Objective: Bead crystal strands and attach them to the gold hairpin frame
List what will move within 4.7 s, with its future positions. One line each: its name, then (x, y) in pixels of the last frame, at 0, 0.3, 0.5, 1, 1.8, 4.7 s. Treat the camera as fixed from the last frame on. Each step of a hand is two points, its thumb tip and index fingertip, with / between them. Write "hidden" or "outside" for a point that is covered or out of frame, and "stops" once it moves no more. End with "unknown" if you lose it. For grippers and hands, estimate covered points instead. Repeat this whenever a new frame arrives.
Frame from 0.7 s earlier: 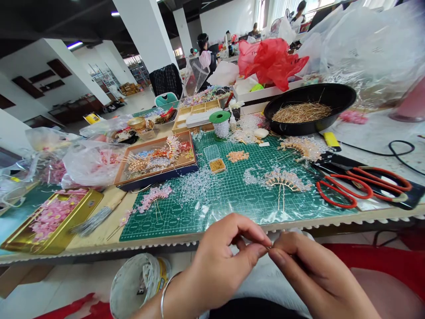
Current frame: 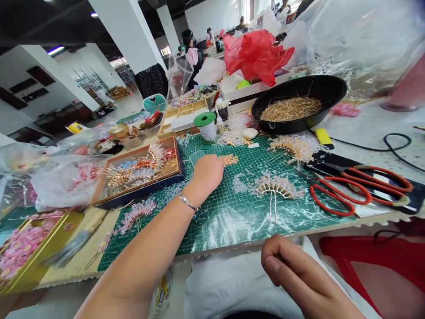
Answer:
thin wire strand with crystal beads: (264, 245) (264, 251) (264, 254) (263, 266) (249, 280) outside
left hand: (222, 166)/(223, 170) (226, 162)/(226, 170) (233, 168)/(233, 173) (246, 274)/(238, 268) (248, 289)/(258, 301) outside
right hand: (270, 256)/(269, 279) (259, 249)/(267, 271) (266, 246)/(274, 269) (267, 297)/outside (257, 280)/(252, 289) unknown

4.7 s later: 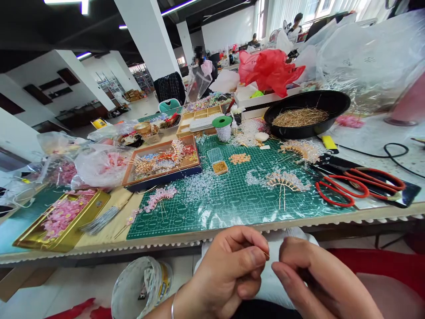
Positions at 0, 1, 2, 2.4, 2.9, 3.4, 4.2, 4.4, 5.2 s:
thin wire strand with crystal beads: (271, 261) (240, 245) (253, 250) (252, 263) (252, 265) (255, 260) (254, 264) (253, 255) (264, 257)
left hand: (269, 257)/(267, 256) (240, 223)/(243, 223) (263, 253)/(267, 241) (264, 262)/(268, 249) (264, 267)/(270, 253) (259, 267)/(269, 254) (260, 267)/(271, 247) (267, 277)/(266, 236) (268, 270)/(254, 244)

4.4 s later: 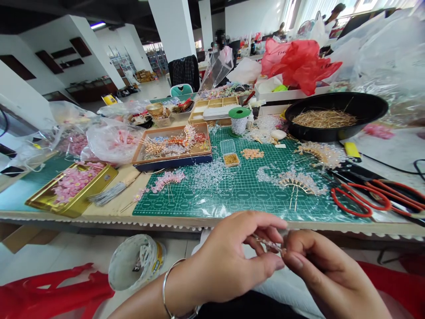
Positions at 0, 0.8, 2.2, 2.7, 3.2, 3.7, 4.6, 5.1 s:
thin wire strand with crystal beads: (274, 247) (286, 250) (280, 243) (282, 251) (280, 254) (279, 253) (279, 270) (287, 288)
left hand: (290, 270)/(292, 231) (296, 264)/(274, 237) (284, 243)/(277, 233) (284, 243)/(278, 249) (284, 248)/(277, 249) (285, 247)/(281, 245) (291, 270)/(283, 272) (297, 286)/(291, 288)
right hand: (287, 251)/(294, 268) (301, 266)/(304, 283) (286, 252)/(286, 232) (290, 266)/(293, 244) (295, 265)/(292, 274) (282, 263)/(283, 270) (289, 260)/(280, 273) (282, 240)/(291, 252)

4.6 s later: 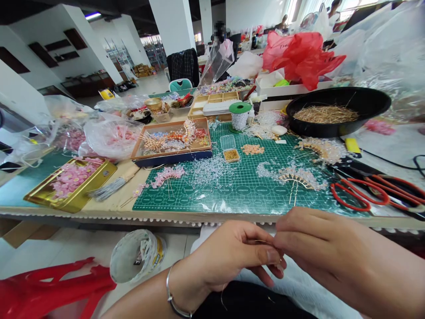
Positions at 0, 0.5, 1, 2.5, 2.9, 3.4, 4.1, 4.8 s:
thin wire strand with crystal beads: (280, 261) (287, 279) (275, 255) (277, 226) (297, 258) (304, 249) (282, 218) (283, 241)
left hand: (292, 261)/(284, 264) (298, 277)/(291, 279) (285, 244)/(279, 252) (275, 239)/(268, 239) (290, 258)/(294, 272) (307, 251)/(301, 251) (280, 221)/(275, 223) (283, 240)/(276, 246)
right hand: (289, 252)/(280, 265) (283, 233)/(291, 244) (301, 235)/(271, 223) (284, 222)/(279, 226) (294, 253)/(294, 261) (289, 224)/(279, 207) (284, 224)/(283, 232) (282, 238)/(276, 247)

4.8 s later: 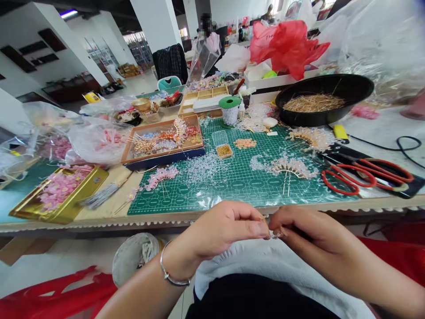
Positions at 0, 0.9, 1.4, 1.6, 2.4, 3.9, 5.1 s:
thin wire strand with crystal beads: (276, 233) (273, 229) (271, 230) (271, 233) (272, 246) (270, 249) (273, 232)
left hand: (274, 232)/(268, 239) (257, 229)/(261, 227) (259, 233)/(256, 237) (254, 229)/(256, 237) (276, 239)/(260, 241) (274, 255)/(262, 253) (254, 224)/(258, 226)
right hand: (275, 229)/(269, 239) (266, 230)/(275, 243) (265, 233)/(268, 244) (266, 237)/(268, 248) (262, 241)/(270, 252) (275, 233)/(273, 245) (270, 231)/(274, 243)

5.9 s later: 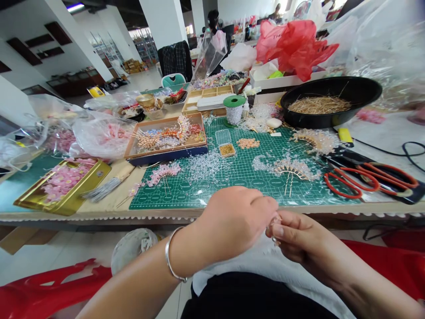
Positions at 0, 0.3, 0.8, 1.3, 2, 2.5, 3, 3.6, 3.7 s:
thin wire strand with crystal beads: (274, 230) (274, 211) (270, 222) (268, 214) (279, 220) (276, 231) (272, 238) (273, 227) (271, 225)
left hand: (271, 216)/(266, 219) (281, 238)/(280, 242) (256, 221)/(263, 226) (271, 219)/(264, 225) (275, 252)/(281, 249) (269, 232)/(268, 240) (271, 239)/(269, 241) (282, 234)/(264, 228) (287, 240)/(265, 232)
right hand: (270, 225)/(276, 238) (277, 211)/(280, 224) (278, 216)/(273, 225) (276, 211)/(272, 218) (284, 227)/(284, 220) (279, 229)/(275, 230) (277, 223)/(279, 249) (277, 224)/(269, 222) (276, 219)/(269, 219)

